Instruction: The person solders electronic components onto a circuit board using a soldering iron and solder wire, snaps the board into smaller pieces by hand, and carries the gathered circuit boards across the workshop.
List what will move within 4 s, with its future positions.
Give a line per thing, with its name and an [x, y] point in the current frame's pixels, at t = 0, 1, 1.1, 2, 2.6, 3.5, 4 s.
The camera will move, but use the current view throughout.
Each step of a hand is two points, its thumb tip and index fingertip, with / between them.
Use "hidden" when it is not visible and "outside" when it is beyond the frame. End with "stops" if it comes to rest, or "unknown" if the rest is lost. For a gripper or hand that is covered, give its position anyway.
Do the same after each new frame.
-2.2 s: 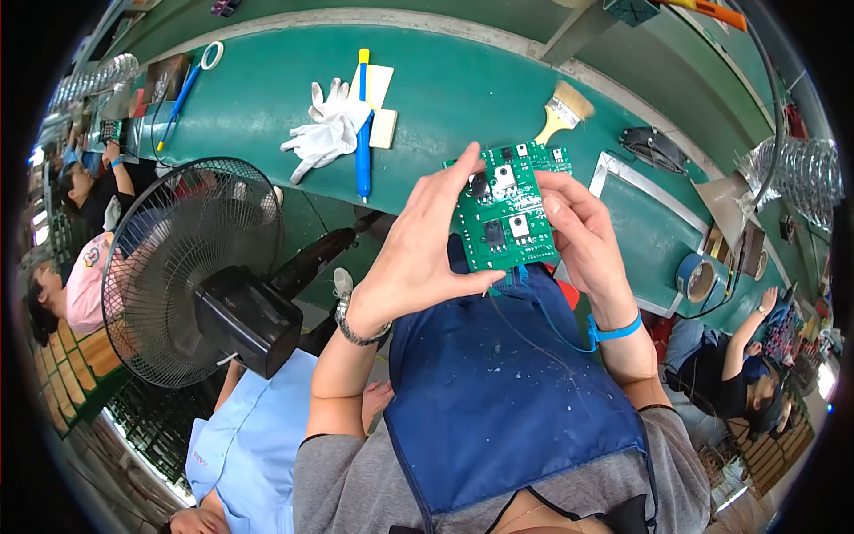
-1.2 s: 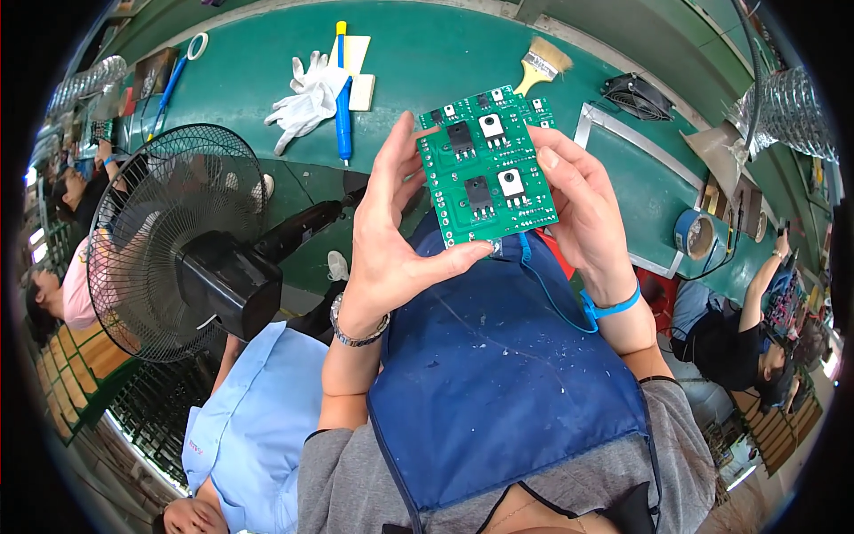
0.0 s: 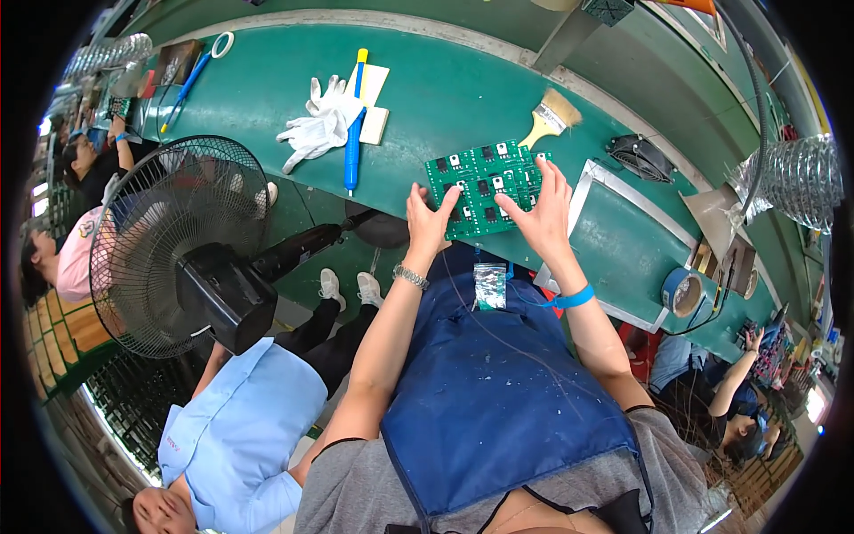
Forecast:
small green circuit board: [492, 199] [508, 218] [490, 224] [431, 330] [365, 350] [306, 350] [299, 354]
stack of green circuit board panels: [488, 182] [441, 227] [419, 257] [340, 413] [291, 456] [261, 429] [252, 448]
left hand: [456, 192]/[413, 185] [459, 218]/[415, 204] [429, 234]/[411, 222] [362, 349]/[368, 315] [315, 376]/[301, 329] [273, 358]/[274, 333] [278, 382]/[281, 351]
right hand: [502, 198]/[541, 161] [526, 199]/[537, 162] [516, 209]/[524, 170] [429, 304]/[450, 241] [381, 338]/[378, 262] [302, 349]/[281, 279] [314, 366]/[290, 285]

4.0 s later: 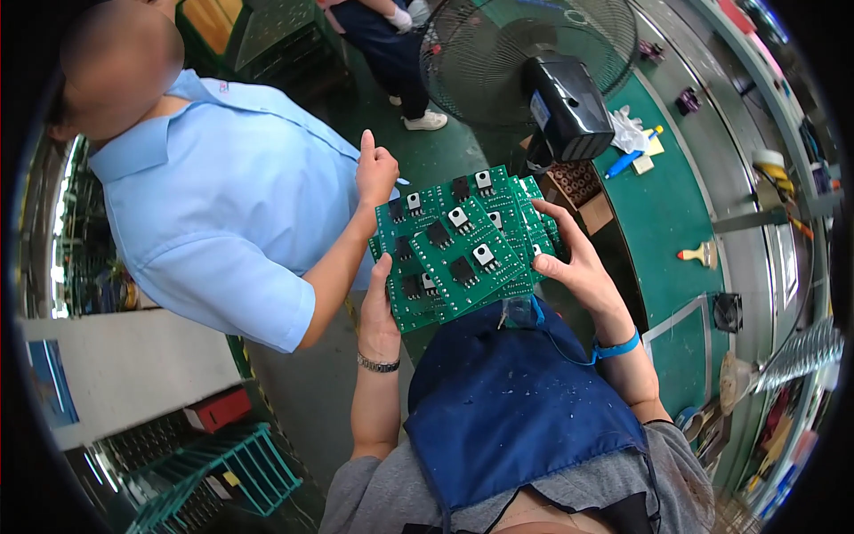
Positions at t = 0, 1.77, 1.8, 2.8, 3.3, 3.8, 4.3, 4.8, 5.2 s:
small green circuit board: [463, 252] [359, 126] [361, 124] [401, 59] [425, 55] [417, 76] [410, 74] [427, 97] [439, 101]
stack of green circuit board panels: [464, 246] [356, 124] [358, 121] [404, 55] [432, 52] [427, 80] [417, 76] [429, 102] [434, 109]
left hand: [382, 254]/[407, 238] [315, 130]/[333, 131] [316, 126]/[335, 128] [381, 46]/[399, 53] [415, 36]/[430, 49] [430, 61]/[437, 77] [445, 68]/[442, 81] [463, 96]/[460, 115] [472, 105]/[466, 125]
right hand: [531, 265]/[535, 205] [380, 117]/[406, 103] [380, 114]/[407, 102] [428, 54]/[455, 54] [439, 53]/[476, 72] [411, 74]/[443, 110] [388, 61]/[395, 107] [401, 79]/[390, 120] [403, 82]/[386, 132]

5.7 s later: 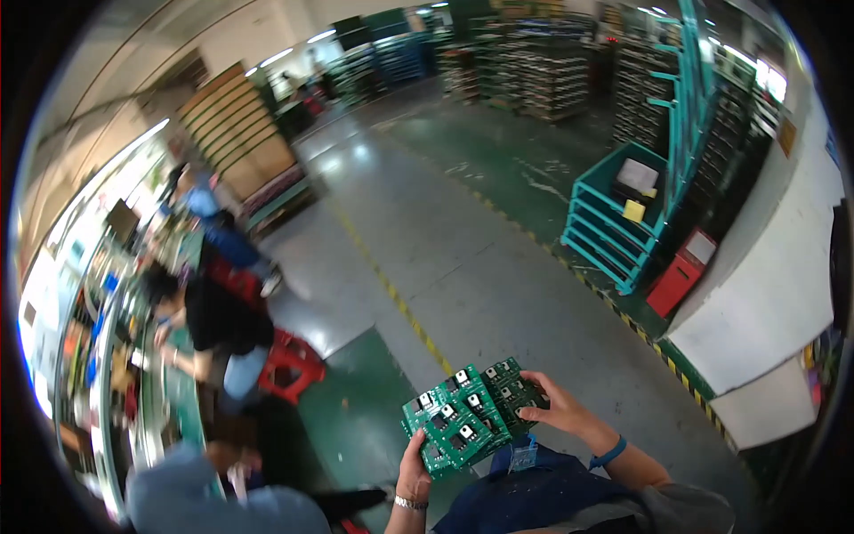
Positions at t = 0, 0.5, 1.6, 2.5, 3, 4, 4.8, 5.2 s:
small green circuit board: [456, 429] [405, 265] [371, 147] [356, 129] [359, 118] [371, 108] [374, 103] [377, 101]
stack of green circuit board panels: [471, 415] [411, 255] [371, 145] [359, 128] [364, 117] [376, 106] [379, 103] [383, 101]
left hand: [425, 428]/[436, 420] [378, 269]/[390, 272] [358, 152]/[364, 154] [347, 128]/[350, 131] [352, 117]/[355, 119] [366, 106]/[368, 108] [369, 101]/[372, 104] [374, 99]/[377, 102]
right hand: [523, 411]/[526, 373] [441, 239]/[446, 227] [389, 127]/[389, 136] [403, 132]/[404, 136] [397, 122]/[400, 125] [403, 107]/[406, 109] stops

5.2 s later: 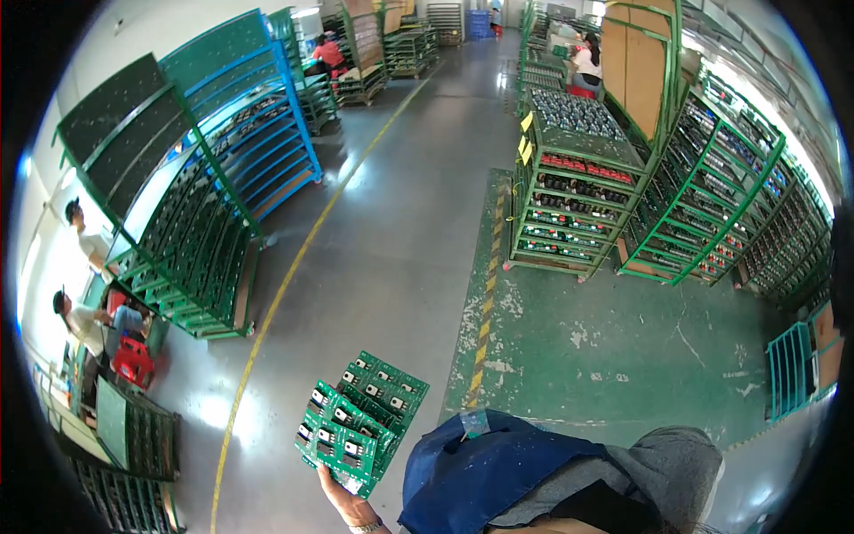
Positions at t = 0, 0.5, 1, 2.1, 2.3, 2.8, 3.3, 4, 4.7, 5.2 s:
small green circuit board: [340, 451] [313, 367] [307, 360] [342, 439] [338, 466] [316, 406] [328, 440] [295, 318] [265, 298] [254, 297]
stack of green circuit board panels: [360, 422] [342, 358] [335, 351] [335, 420] [328, 445] [320, 422] [322, 447] [290, 322] [272, 288] [268, 292]
left hand: [317, 463]/[324, 441] [290, 377]/[306, 369] [278, 355]/[299, 346] [317, 463]/[323, 452] [322, 496]/[323, 480] [313, 456]/[310, 441] [347, 479]/[340, 471] [283, 356]/[288, 350] [248, 313]/[256, 316] [241, 290]/[257, 293]
right hand: [574, 435]/[580, 429] [511, 468]/[520, 468] [480, 483]/[491, 485] [347, 346]/[340, 364] [321, 375]/[321, 388] [312, 368]/[297, 366] [295, 405]/[277, 417] [295, 278]/[278, 288] [292, 261]/[294, 260] [278, 287]/[304, 281]

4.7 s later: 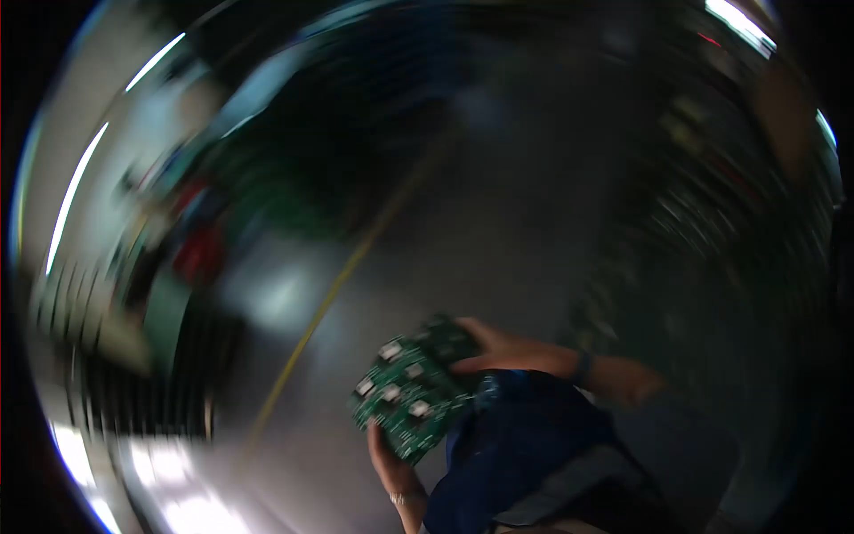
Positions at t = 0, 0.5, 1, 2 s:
small green circuit board: [403, 407] [375, 364] [407, 289] [424, 278]
stack of green circuit board panels: [414, 386] [399, 360] [433, 302] [442, 289]
left hand: [375, 423]/[382, 407] [350, 342]/[375, 336] [390, 286]/[411, 279] [409, 280]/[423, 275]
right hand: [459, 367]/[450, 326] [425, 388]/[463, 355] [479, 350]/[517, 335] [686, 424]/[731, 376]

